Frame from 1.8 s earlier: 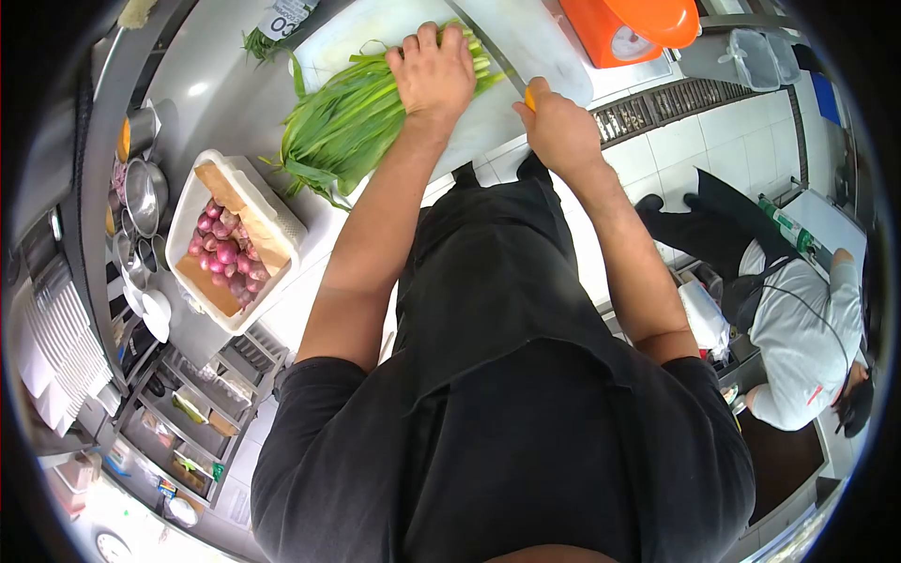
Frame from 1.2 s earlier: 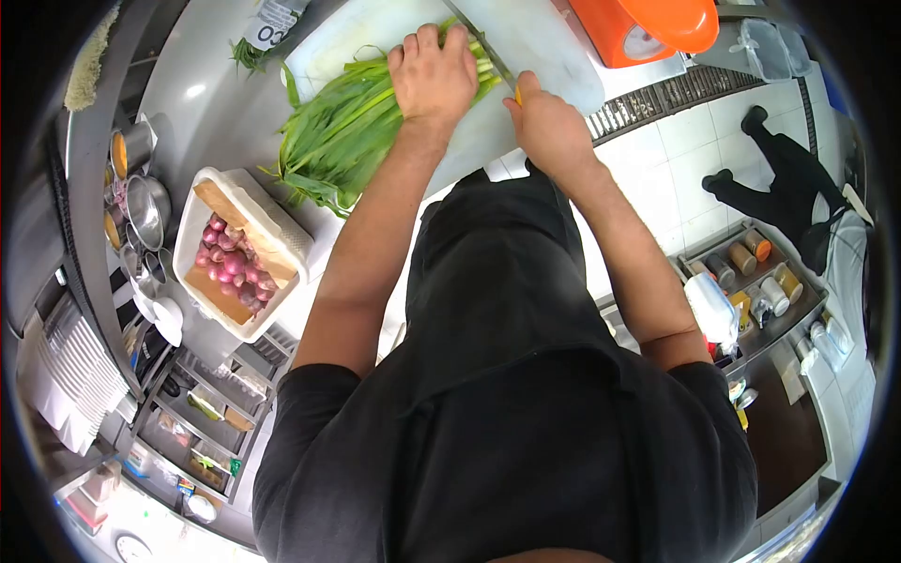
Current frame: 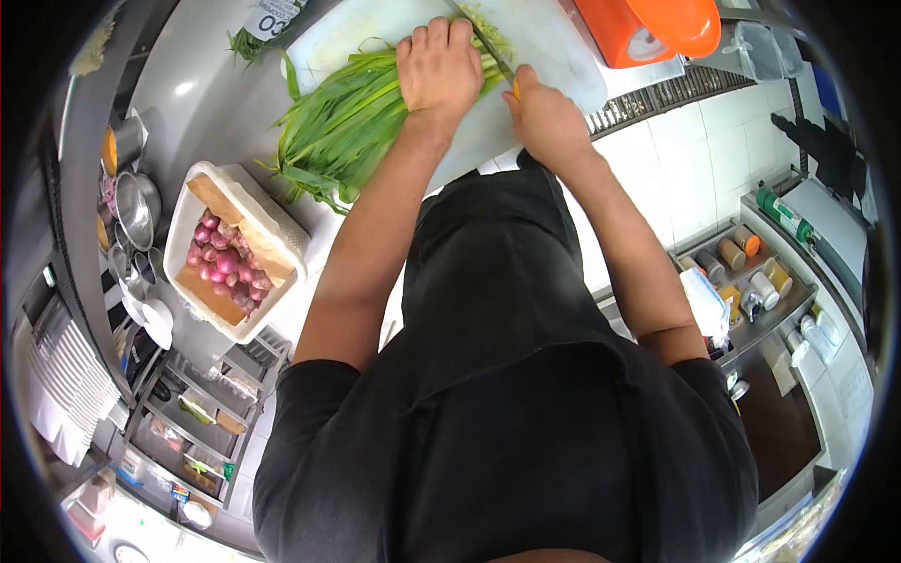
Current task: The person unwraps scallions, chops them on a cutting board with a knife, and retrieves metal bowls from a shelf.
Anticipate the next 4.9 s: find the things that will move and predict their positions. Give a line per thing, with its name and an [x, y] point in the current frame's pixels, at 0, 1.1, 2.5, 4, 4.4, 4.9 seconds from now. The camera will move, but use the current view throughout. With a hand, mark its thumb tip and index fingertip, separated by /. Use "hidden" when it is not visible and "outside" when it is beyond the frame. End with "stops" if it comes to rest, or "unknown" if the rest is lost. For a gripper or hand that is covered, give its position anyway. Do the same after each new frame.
yellow-handled chef's knife: [491, 52] [477, 45] [451, 30] [475, 65] [479, 76] [465, 65]
left hand: [468, 45]/[464, 36] [463, 45]/[457, 34] [447, 47]/[431, 39] [446, 54]/[442, 40] [446, 55]/[439, 40] [443, 52]/[434, 40]
right hand: [511, 100]/[528, 94] [503, 95]/[519, 86] [492, 103]/[505, 94] [508, 137]/[521, 124] [513, 148]/[529, 139] [500, 140]/[515, 129]

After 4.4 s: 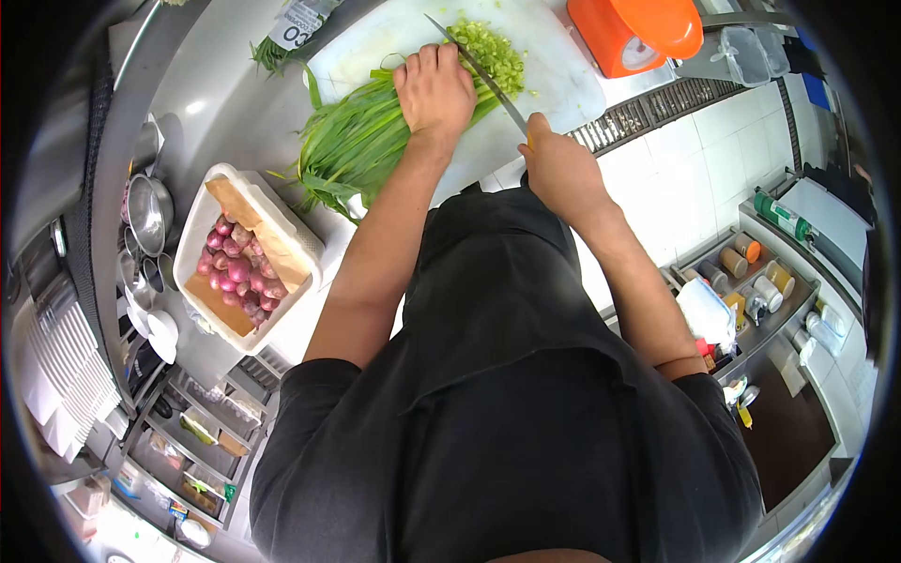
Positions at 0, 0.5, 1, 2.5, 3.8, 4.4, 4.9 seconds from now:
yellow-handled chef's knife: [491, 84] [478, 75] [469, 75] [450, 62] [451, 75] [450, 87] [440, 83]
bunch of long green scallions: [373, 129] [373, 128] [370, 130] [371, 150] [368, 151] stops
left hand: [460, 68]/[453, 54] [457, 65]/[449, 54] [455, 68]/[445, 60] [440, 80]/[426, 72] [437, 84]/[430, 70] [435, 90]/[426, 76] [432, 90]/[422, 81]
right hand: [524, 149]/[538, 141] [512, 143]/[525, 134] [504, 142]/[516, 130] [473, 111]/[490, 92] [481, 119]/[497, 104] [483, 139]/[498, 123] [466, 124]/[482, 108]

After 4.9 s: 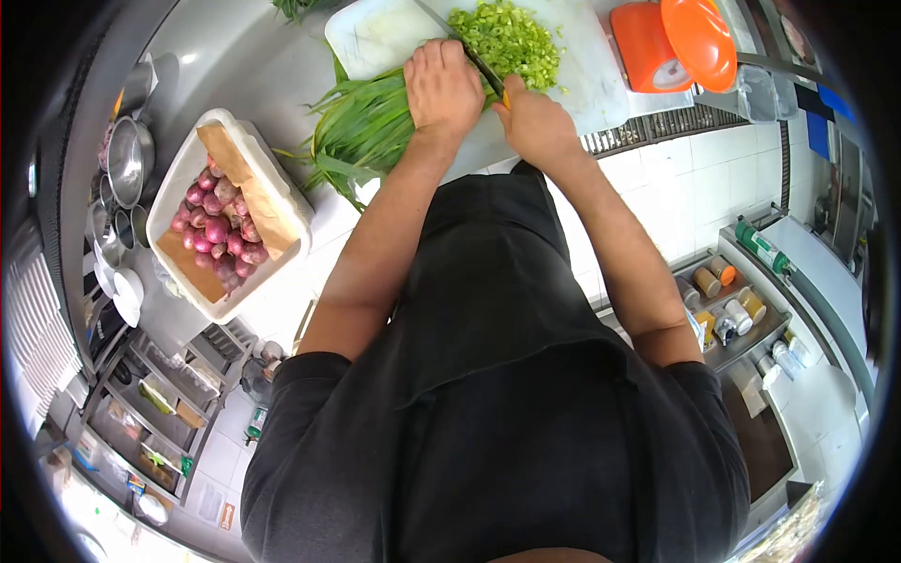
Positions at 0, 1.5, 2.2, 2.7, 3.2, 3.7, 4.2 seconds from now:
yellow-handled chef's knife: [476, 61] [491, 61] [494, 75] [491, 83] [486, 81] [481, 62] [486, 91]
right hand: [495, 106]/[513, 94] [516, 121]/[540, 112] [527, 140]/[544, 130] [523, 151]/[542, 139] [527, 149]/[544, 137] [510, 115]/[529, 104] [515, 155]/[534, 146]

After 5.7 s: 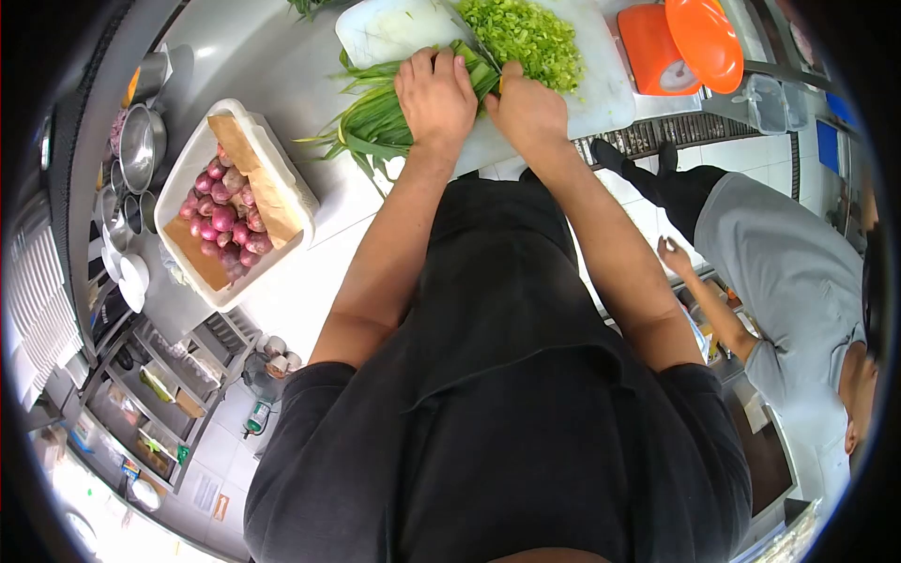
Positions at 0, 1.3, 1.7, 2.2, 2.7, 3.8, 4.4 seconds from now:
yellow-handled chef's knife: [483, 49] [484, 74] [476, 77] [460, 62] [463, 62] [485, 78] [475, 60]
right hand: [488, 98]/[513, 85] [527, 143]/[540, 132] [512, 136]/[524, 126] [499, 122]/[511, 111] [502, 114]/[519, 104] [530, 147]/[551, 136] [509, 113]/[522, 99]

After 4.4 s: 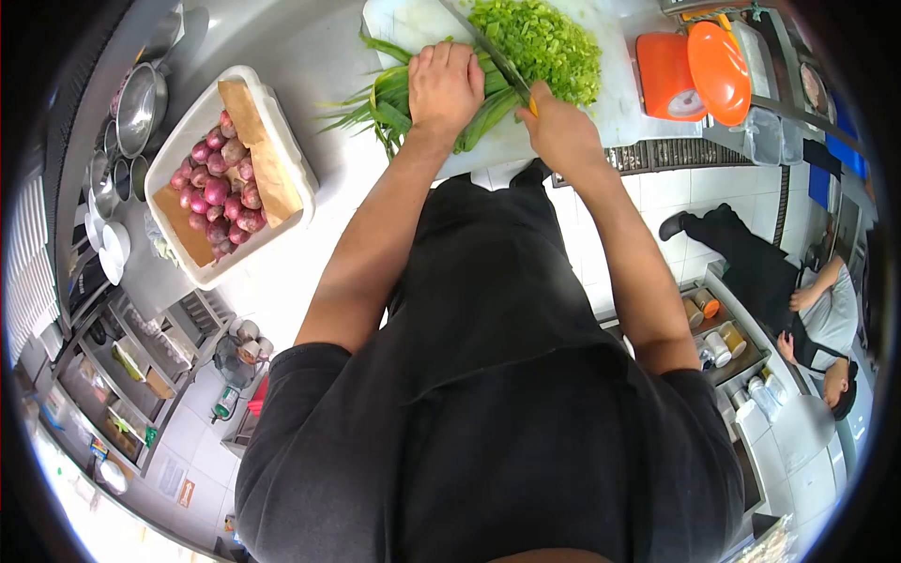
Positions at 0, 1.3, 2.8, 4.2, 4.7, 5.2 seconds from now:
yellow-handled chef's knife: [501, 62] [485, 61] [484, 75] [482, 69] [486, 74] [478, 69]
bunch of long green scallions: [420, 99] [418, 102] [430, 103] [437, 103] [422, 114] [414, 122]
left hand: [473, 60]/[468, 57] [469, 62]/[464, 54] [469, 65]/[461, 63] [464, 56]/[453, 51] [474, 77]/[453, 58] [476, 108]/[457, 74]
right hand: [526, 118]/[540, 106] [510, 114]/[526, 98] [507, 128]/[515, 107] [514, 142]/[517, 105] [494, 138]/[510, 110] [487, 130]/[507, 104]

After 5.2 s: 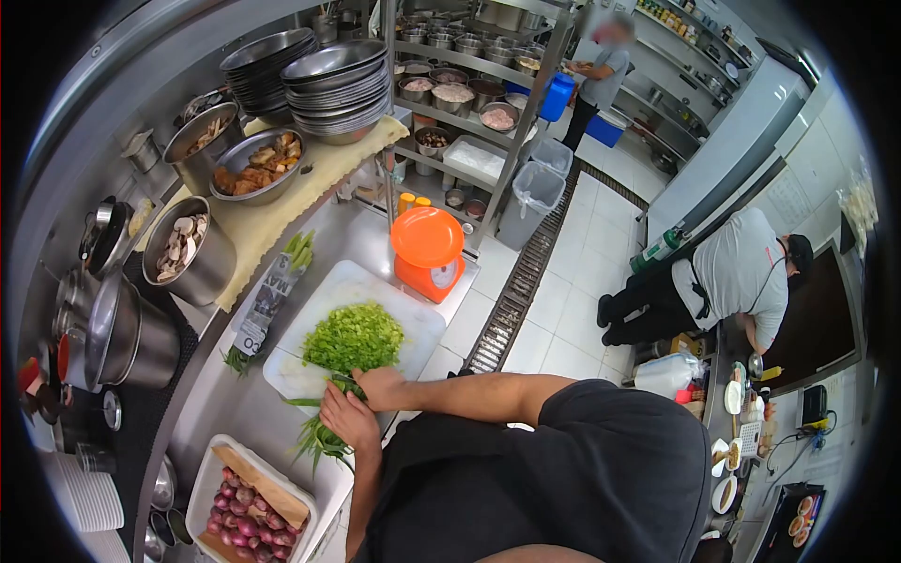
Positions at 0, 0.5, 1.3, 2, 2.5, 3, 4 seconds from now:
left hand: [350, 393]/[329, 383] [337, 383]/[323, 371] [343, 388]/[330, 379] [335, 386]/[328, 382] stops

